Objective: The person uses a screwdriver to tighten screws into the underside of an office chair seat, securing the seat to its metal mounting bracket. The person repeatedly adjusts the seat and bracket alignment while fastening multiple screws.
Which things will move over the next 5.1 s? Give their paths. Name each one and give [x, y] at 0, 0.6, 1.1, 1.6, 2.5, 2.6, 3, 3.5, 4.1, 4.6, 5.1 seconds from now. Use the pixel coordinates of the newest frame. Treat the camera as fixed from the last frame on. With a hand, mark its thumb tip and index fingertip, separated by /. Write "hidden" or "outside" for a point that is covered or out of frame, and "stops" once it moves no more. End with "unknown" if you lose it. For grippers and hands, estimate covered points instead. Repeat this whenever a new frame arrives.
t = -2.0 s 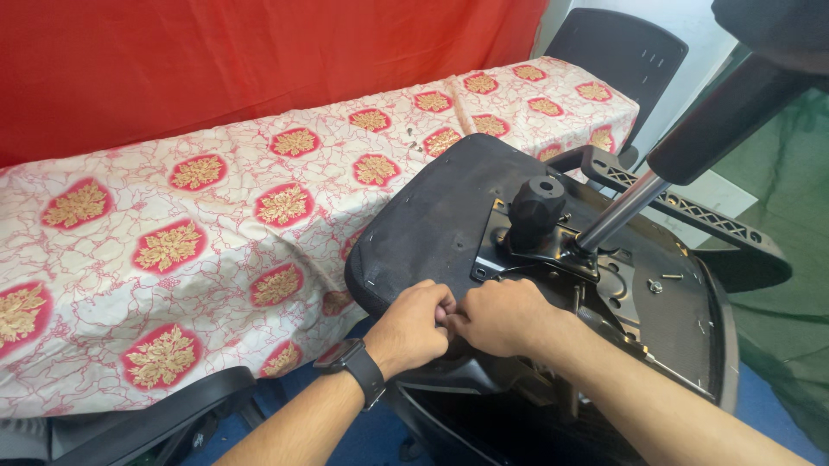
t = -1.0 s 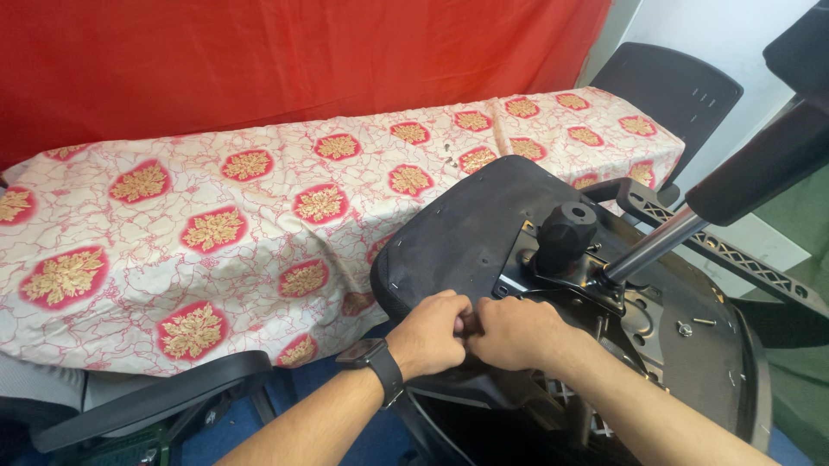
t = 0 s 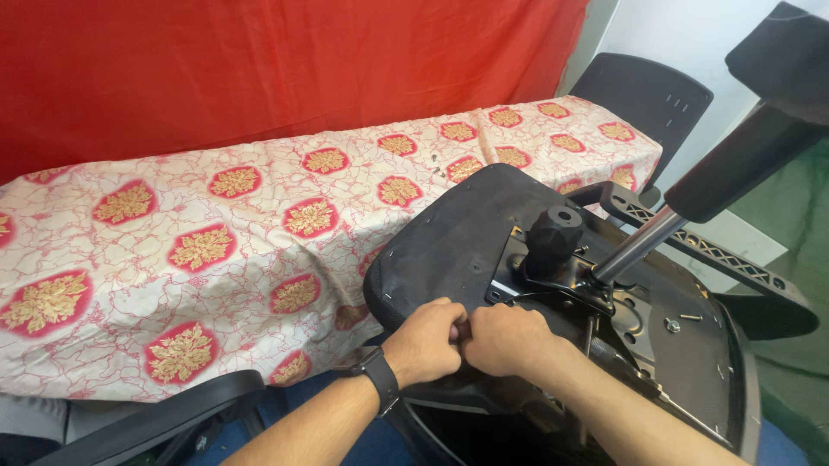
small metal screw: hidden hidden hidden hidden hidden hidden [486, 323] [479, 329] [469, 338] stops
right hand: [470, 345]/[482, 342] [465, 346]/[492, 348] [469, 344]/[490, 352] [470, 345]/[494, 351] [480, 350]/[494, 345] [482, 348]/[499, 341] [501, 323]/[508, 328] [485, 339]/[486, 333] [476, 348]/[476, 341] stops

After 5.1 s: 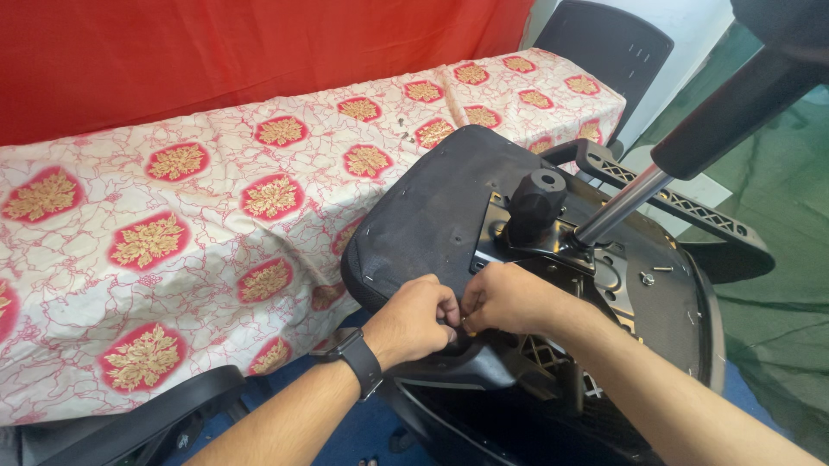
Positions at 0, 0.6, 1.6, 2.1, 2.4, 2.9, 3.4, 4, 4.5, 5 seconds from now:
right hand: [474, 328]/[470, 319] [478, 323]/[481, 321] [471, 333]/[474, 322] [468, 319]/[483, 307] [473, 318]/[476, 309] [480, 318]/[477, 316] [473, 328]/[476, 318] [462, 327]/[478, 320] [469, 326]/[470, 322] [471, 326]/[482, 324]

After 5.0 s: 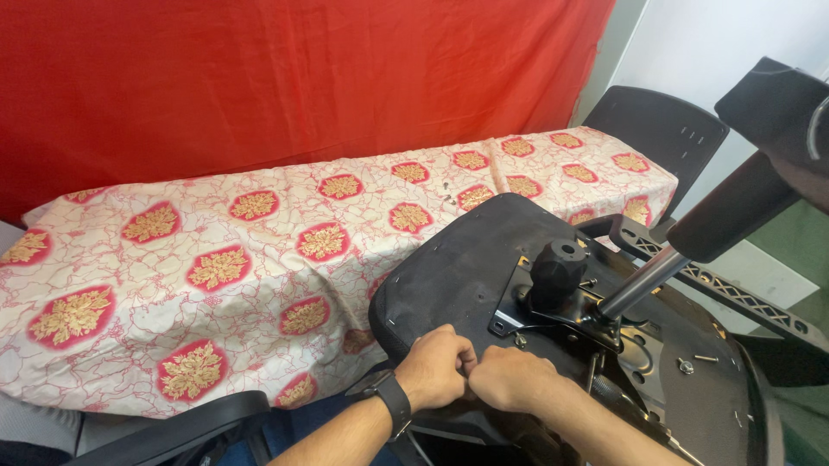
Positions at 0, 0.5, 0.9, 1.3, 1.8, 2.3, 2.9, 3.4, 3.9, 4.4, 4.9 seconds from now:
left hand: [474, 395]/[468, 376] [462, 379]/[464, 372] [458, 381]/[466, 365] [463, 387]/[463, 372] [451, 375]/[460, 363] [465, 383]/[460, 367] [470, 388]/[467, 363] [466, 394]/[465, 366] [468, 389]/[463, 359] [460, 384]/[465, 357] [461, 381]/[463, 365]
right hand: [478, 383]/[492, 384] [477, 371]/[490, 373] [481, 374]/[486, 379] [471, 370]/[485, 376] [477, 373]/[486, 374] [482, 376]/[486, 371] [474, 387]/[486, 363] [479, 377]/[490, 371] [475, 372]/[477, 365] [477, 385]/[473, 377] [476, 381]/[485, 377]

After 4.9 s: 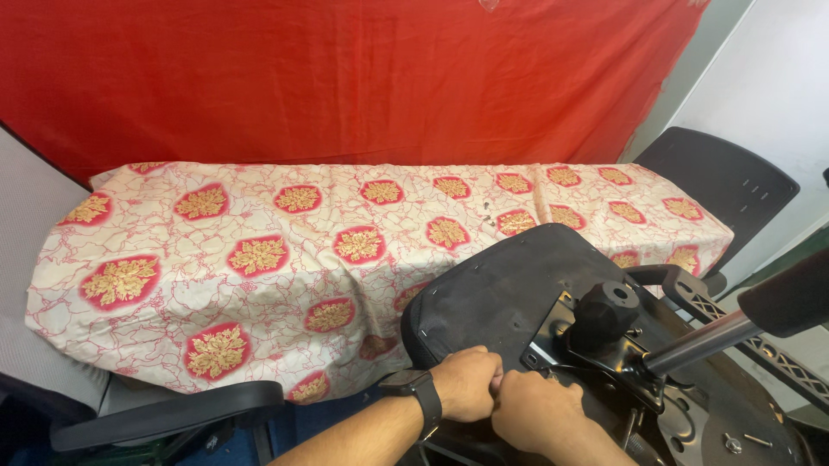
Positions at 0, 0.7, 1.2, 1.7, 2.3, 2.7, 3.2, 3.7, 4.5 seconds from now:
left hand: [489, 407]/[492, 390] [488, 397]/[493, 386] [500, 423]/[494, 393] [503, 407]/[490, 393] [482, 405]/[491, 391] [488, 405]/[492, 395] [482, 404]/[492, 397] [482, 401]/[492, 394] [480, 398]/[491, 391]

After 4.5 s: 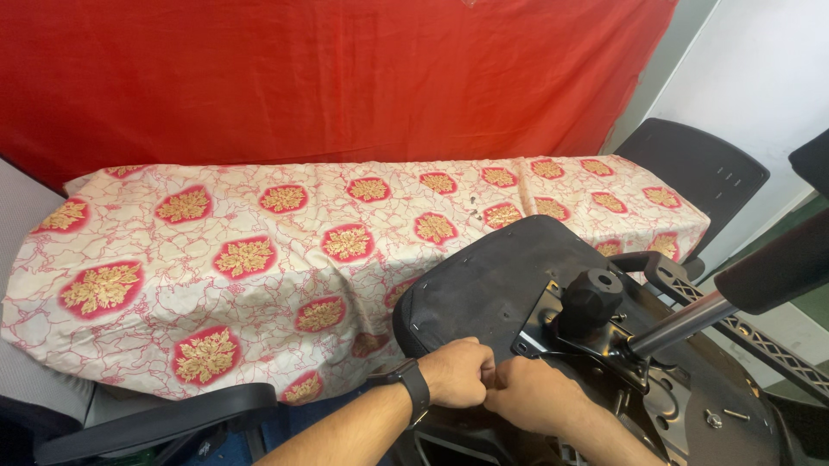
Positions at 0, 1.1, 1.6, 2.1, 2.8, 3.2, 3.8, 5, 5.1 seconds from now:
left hand: [473, 390]/[484, 383] [475, 392]/[484, 383] [481, 405]/[484, 379] [481, 400]/[486, 387] [475, 402]/[484, 393] [476, 404]/[483, 395] stops
right hand: [492, 400]/[499, 394] [503, 373]/[510, 371] [516, 383]/[523, 388] [522, 385]/[523, 389] [500, 399]/[503, 391] [504, 405]/[500, 396] [505, 406]/[499, 400] [509, 390]/[499, 397] [509, 390]/[500, 397]

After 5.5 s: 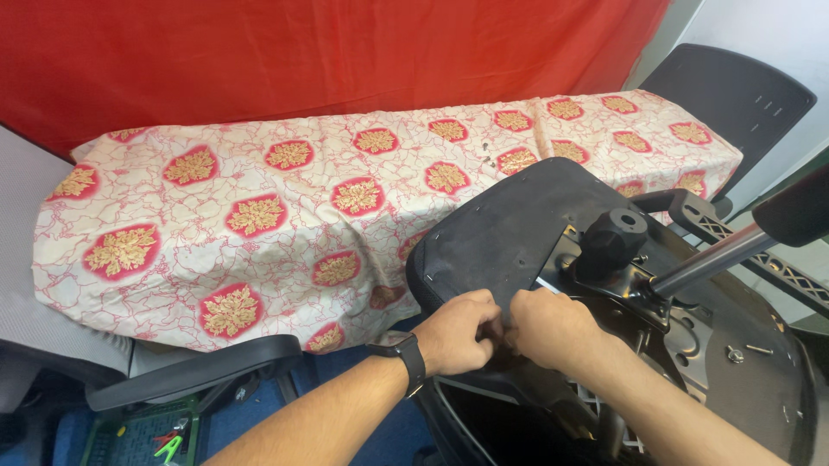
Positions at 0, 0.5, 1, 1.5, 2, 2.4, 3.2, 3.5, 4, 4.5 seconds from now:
small metal screw: hidden hidden hidden hidden [519, 321] [516, 328] [505, 335] [503, 338] [503, 335] hidden
right hand: [512, 337]/[528, 329] [515, 340]/[516, 336] [517, 340]/[518, 335] [516, 340]/[515, 340] [531, 322]/[528, 316] [521, 326]/[520, 323] [512, 335]/[505, 327] [513, 341]/[505, 333] [515, 339]/[507, 333] [501, 342]/[517, 339]

